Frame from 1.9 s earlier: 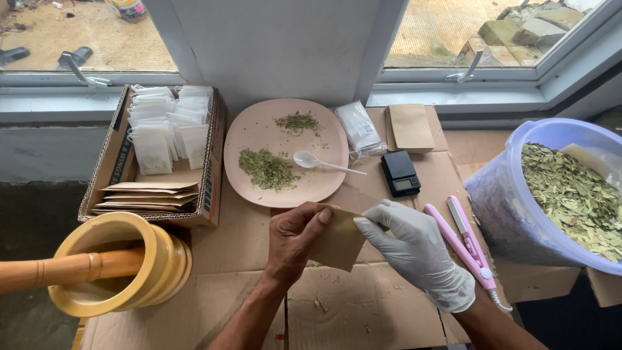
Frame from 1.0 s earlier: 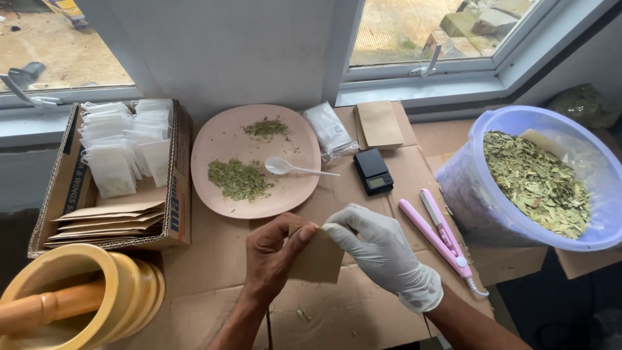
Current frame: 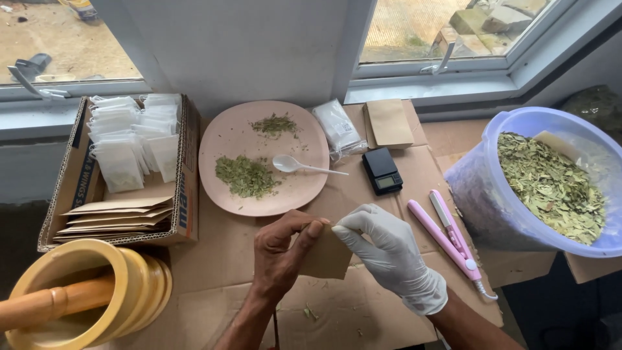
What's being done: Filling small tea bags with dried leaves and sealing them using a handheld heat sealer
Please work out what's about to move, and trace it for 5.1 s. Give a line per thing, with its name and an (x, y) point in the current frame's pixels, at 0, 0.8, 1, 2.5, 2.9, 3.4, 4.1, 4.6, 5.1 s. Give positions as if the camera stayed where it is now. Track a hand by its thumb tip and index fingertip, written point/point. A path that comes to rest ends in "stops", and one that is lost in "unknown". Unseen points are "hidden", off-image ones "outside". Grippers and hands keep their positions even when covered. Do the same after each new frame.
brown paper pouch: (328, 253) (334, 243) (335, 243) (351, 252) (350, 265) (351, 256) (345, 260) (344, 271) (339, 266)
left hand: (319, 226)/(327, 225) (335, 240)/(341, 233) (333, 236)/(342, 231) (335, 265)/(348, 231) (332, 289)/(344, 248) (340, 270)/(351, 238) (323, 253)/(336, 253) (347, 233)/(351, 244) (335, 224)/(343, 235)
right hand: (339, 229)/(341, 233) (360, 226)/(362, 232) (371, 229)/(369, 202) (361, 257)/(369, 256) (369, 272)/(366, 265) (353, 273)/(362, 269) (365, 253)/(365, 231) (360, 239)/(366, 242) (358, 231)/(361, 236)

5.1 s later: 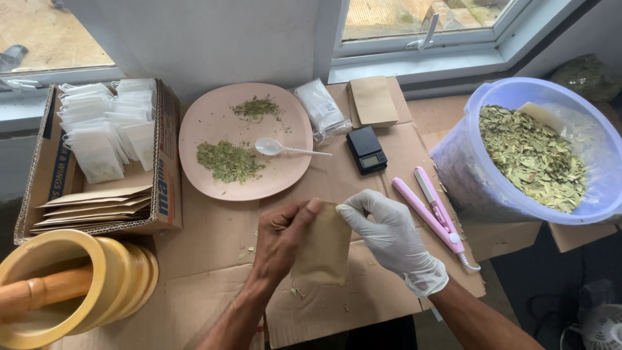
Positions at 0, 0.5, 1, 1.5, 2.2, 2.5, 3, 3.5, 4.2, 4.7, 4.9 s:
brown paper pouch: (323, 244) (326, 243) (331, 241) (337, 224) (338, 225) (338, 224) (340, 228) (340, 236) (336, 233) (335, 227) (336, 223)
pink handheld heat sealer: (432, 211) (432, 211) (432, 211) (432, 211) (429, 203) (423, 208) (374, 222) (371, 224) (366, 220) (367, 212) (370, 206)
left hand: (316, 202)/(326, 213) (335, 209)/(329, 217) (329, 203)/(331, 213) (337, 211)/(339, 212) (325, 219)/(331, 218) (325, 219)/(332, 218) (326, 227)/(337, 219) (327, 226)/(336, 218) (332, 229)/(336, 220) (331, 224)/(334, 215) (328, 220)/(335, 210)
right hand: (341, 209)/(344, 213) (341, 210)/(344, 214) (338, 206)/(342, 206) (360, 198)/(360, 191) (420, 221)/(446, 215) (430, 237)/(431, 203) (377, 246)/(376, 211) (374, 243)/(377, 219) (373, 236)/(383, 222) (376, 227)/(376, 215) (378, 222)/(378, 211)

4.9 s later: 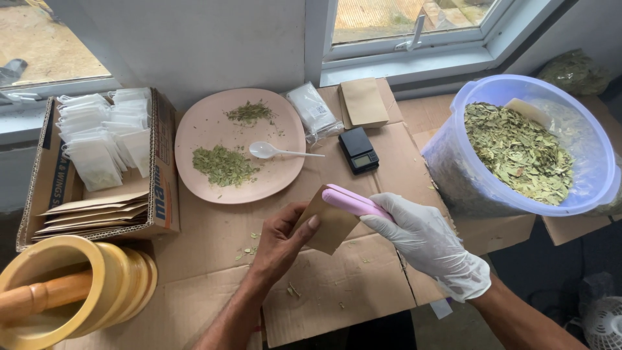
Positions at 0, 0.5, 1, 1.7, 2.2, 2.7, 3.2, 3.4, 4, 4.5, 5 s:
brown paper pouch: (328, 222) (331, 224) (331, 223) (332, 227) (327, 233) (326, 235) (322, 235) (321, 235) (320, 236) (305, 219) (286, 207)
pink handheld heat sealer: (359, 204) (360, 202) (360, 200) (357, 206) (351, 210) (348, 213) (344, 216) (345, 215) (346, 216) (387, 189) (397, 211)
left hand: (320, 219)/(326, 210) (326, 221)/(332, 218) (329, 223)/(334, 216) (316, 213)/(328, 204) (317, 215)/(325, 205) (323, 225)/(327, 206) (323, 222)/(324, 208) (322, 222)/(324, 207) (323, 222)/(324, 215) (297, 206)/(299, 200) (271, 192)/(267, 190)
right hand: (368, 219)/(368, 209) (367, 216)/(373, 201) (366, 214)/(374, 200) (363, 218)/(370, 204) (360, 224)/(368, 213) (356, 225)/(363, 215) (351, 228)/(353, 218) (353, 227)/(353, 218) (353, 228)/(355, 217) (385, 198)/(372, 175) (394, 227)/(408, 191)

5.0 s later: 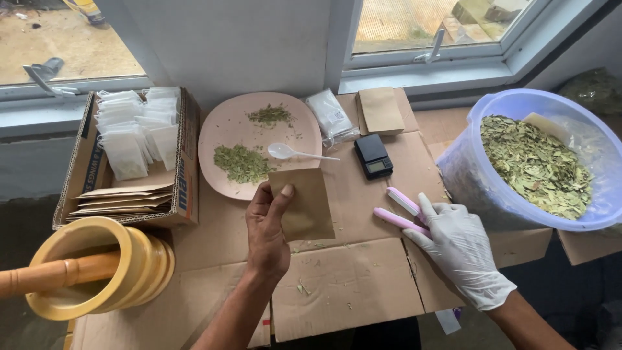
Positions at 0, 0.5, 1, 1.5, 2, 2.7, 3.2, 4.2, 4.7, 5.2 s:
brown paper pouch: (302, 204) (321, 210) (326, 219) (300, 243) (41, 179) (108, 195) (124, 197) (128, 201) (129, 198) (108, 203)
left hand: (289, 190)/(285, 187) (304, 194)/(299, 191) (303, 200)/(294, 184) (293, 221)/(297, 227) (77, 132)/(78, 143) (102, 187)/(136, 181) (124, 188)/(118, 196) (150, 193)/(144, 200) (159, 170)/(147, 178) (159, 161)/(144, 173)
right hand: (406, 233)/(421, 198) (339, 233)/(336, 207) (348, 228)/(344, 213) (324, 224)/(333, 226) (386, 215)/(391, 198) (428, 222)/(421, 210) (429, 220)/(423, 212) (433, 229)/(423, 221) (431, 223)/(424, 216) (424, 220)/(419, 217)

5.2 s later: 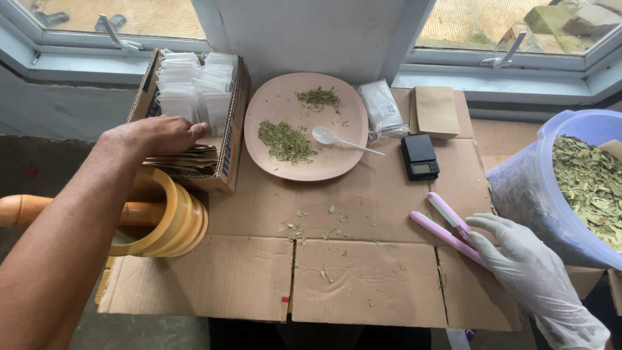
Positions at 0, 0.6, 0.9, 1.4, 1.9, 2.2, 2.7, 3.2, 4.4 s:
white filled tea bag: (218, 113) (218, 113) (218, 113) (218, 114) (212, 115) (201, 117) (196, 103) (296, 150) (350, 200)
left hand: (211, 124)/(194, 133) (191, 108)/(179, 108) (216, 112)/(195, 112) (219, 108)/(206, 113) (208, 109)/(199, 109) (192, 104)/(194, 101) (194, 89)/(188, 83) (277, 145)/(280, 127) (347, 204)/(350, 202)
right hand: (469, 231)/(461, 228) (472, 235)/(468, 225) (472, 233)/(467, 228) (467, 236)/(462, 227) (465, 237)/(455, 235) (464, 237)/(455, 236) (455, 239)/(467, 212) (468, 235)/(472, 210) (388, 201)/(394, 168)

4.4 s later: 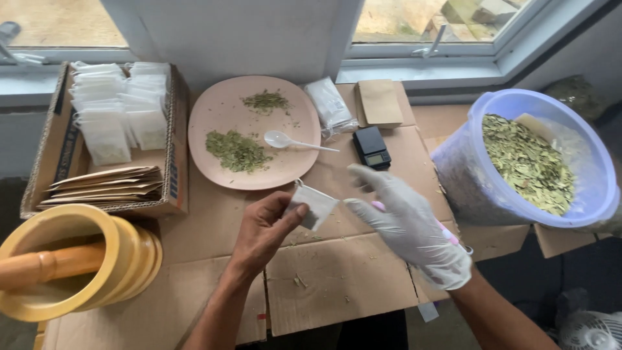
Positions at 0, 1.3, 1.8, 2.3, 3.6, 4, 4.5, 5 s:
pink handheld heat sealer: (418, 220) (401, 208) (374, 197) (348, 205) (343, 210) stops
white filled tea bag: (312, 205) (316, 202) (319, 205) (328, 207) (323, 217) stops
left hand: (309, 209)/(312, 205) (305, 210)/(310, 207) (309, 212)/(314, 208) (317, 219)/(323, 214) stops
right hand: (349, 199)/(349, 166) (407, 225)/(396, 209) (386, 217)/(379, 185) (359, 226)/(355, 196) (355, 225)/(353, 208) (354, 221)/(350, 207) stops

